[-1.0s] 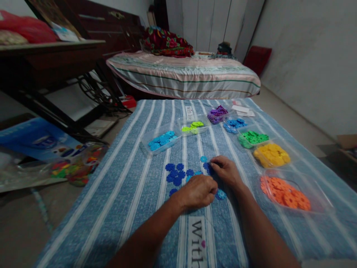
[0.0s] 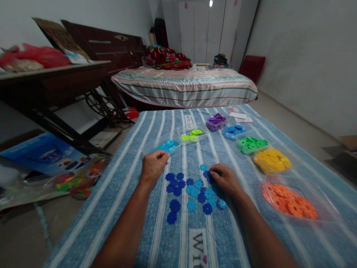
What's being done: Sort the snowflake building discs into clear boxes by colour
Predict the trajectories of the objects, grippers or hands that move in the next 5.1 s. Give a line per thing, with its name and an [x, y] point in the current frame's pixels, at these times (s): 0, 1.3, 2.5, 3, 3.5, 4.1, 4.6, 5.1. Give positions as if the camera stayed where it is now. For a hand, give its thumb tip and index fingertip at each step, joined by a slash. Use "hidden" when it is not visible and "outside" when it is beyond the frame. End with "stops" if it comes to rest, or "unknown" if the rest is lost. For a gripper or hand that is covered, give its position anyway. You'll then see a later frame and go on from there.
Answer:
light blue snowflake disc: [199, 184] [202, 186] [204, 187] [164, 148] hidden hidden hidden hidden
left hand: [169, 154]/[169, 158] [202, 190]/[202, 189] [204, 189]/[208, 190] [169, 148]/[171, 147] [198, 181]/[199, 180] [201, 186]/[199, 184] [200, 183]/[197, 186] [199, 188]/[198, 186]

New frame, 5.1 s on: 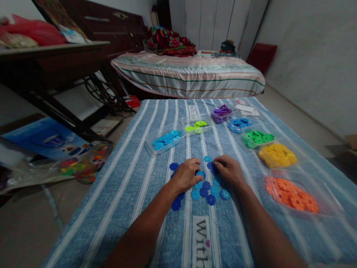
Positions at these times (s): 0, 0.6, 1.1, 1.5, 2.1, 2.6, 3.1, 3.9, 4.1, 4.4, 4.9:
light blue snowflake disc: [201, 174] [183, 156] hidden hidden hidden hidden hidden hidden hidden hidden hidden
light blue snowflake disc: [208, 159] [208, 159] [208, 159] [208, 157] [206, 160] [196, 153] hidden hidden hidden hidden hidden
left hand: [202, 178]/[202, 176] [190, 153]/[191, 155] [188, 149]/[189, 151] [206, 158]/[206, 157] [207, 162]/[206, 160] [194, 151]/[195, 151] [188, 159]/[188, 160] [193, 183]/[196, 178] [192, 182]/[195, 179] [191, 181]/[194, 181] [175, 145]/[177, 147]

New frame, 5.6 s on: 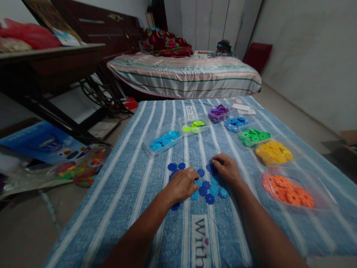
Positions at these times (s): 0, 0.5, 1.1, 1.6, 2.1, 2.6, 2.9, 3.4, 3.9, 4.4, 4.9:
light blue snowflake disc: [195, 195] [195, 195] [195, 195] [195, 195] [194, 194] [195, 194] [196, 192] [174, 150] hidden hidden hidden
left hand: [198, 186]/[197, 185] [197, 188]/[198, 185] [193, 177]/[191, 181] [170, 146]/[171, 148] [193, 198]/[192, 196] [192, 197]/[193, 197] [194, 193]/[193, 196] [171, 151]/[173, 153] [188, 164]/[189, 168] [216, 181]/[215, 180] [215, 183]/[215, 180]

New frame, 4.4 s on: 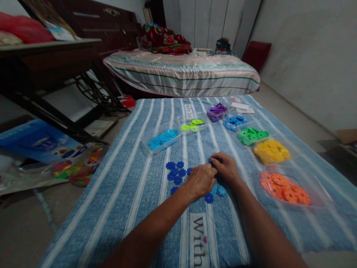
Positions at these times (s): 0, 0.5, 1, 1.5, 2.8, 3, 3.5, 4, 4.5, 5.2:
left hand: [215, 180]/[214, 179] [213, 182]/[214, 179] [201, 162]/[203, 164] [177, 146]/[178, 147] [207, 193]/[209, 189] [205, 191]/[208, 187] [201, 189]/[202, 185] [203, 181]/[202, 183] [206, 188]/[206, 185] [171, 137]/[171, 141]

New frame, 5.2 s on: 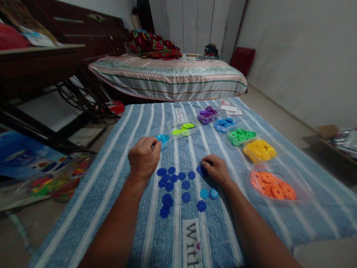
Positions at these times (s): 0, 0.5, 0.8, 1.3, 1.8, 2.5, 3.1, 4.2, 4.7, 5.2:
light blue snowflake disc: [204, 194] [204, 194] [204, 194] [205, 193] [204, 192] [181, 156] hidden hidden hidden hidden
left hand: [160, 144]/[160, 149] [200, 184]/[199, 187] [201, 188]/[203, 191] [202, 191]/[202, 194] [203, 198]/[203, 195] [178, 156]/[182, 158] [198, 180]/[199, 184] [212, 192]/[209, 192] [216, 200]/[215, 194] [213, 199]/[212, 197]

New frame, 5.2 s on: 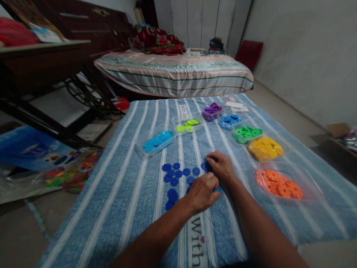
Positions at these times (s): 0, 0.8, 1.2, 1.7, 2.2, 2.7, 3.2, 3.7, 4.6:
light blue snowflake disc: [218, 190] [169, 133] hidden hidden hidden hidden hidden hidden hidden
bunch of dark blue snowflake discs: [174, 176] [174, 176] [174, 176] [174, 176] [174, 176] [174, 176] [174, 176] [162, 206] [170, 216]
left hand: [217, 194]/[216, 192] [170, 138]/[170, 138] [171, 155]/[172, 156] [181, 165]/[181, 169] [187, 170]/[187, 174] [173, 160]/[174, 163] [169, 157]/[170, 157] [182, 159]/[186, 157] [191, 165]/[196, 164]
right hand: [208, 159]/[206, 159] [208, 159]/[205, 160] [208, 159]/[205, 160] [208, 159]/[205, 161] [209, 159]/[206, 160] [209, 158]/[207, 160] [215, 154]/[211, 154] [202, 163]/[199, 164] [202, 176]/[197, 174]

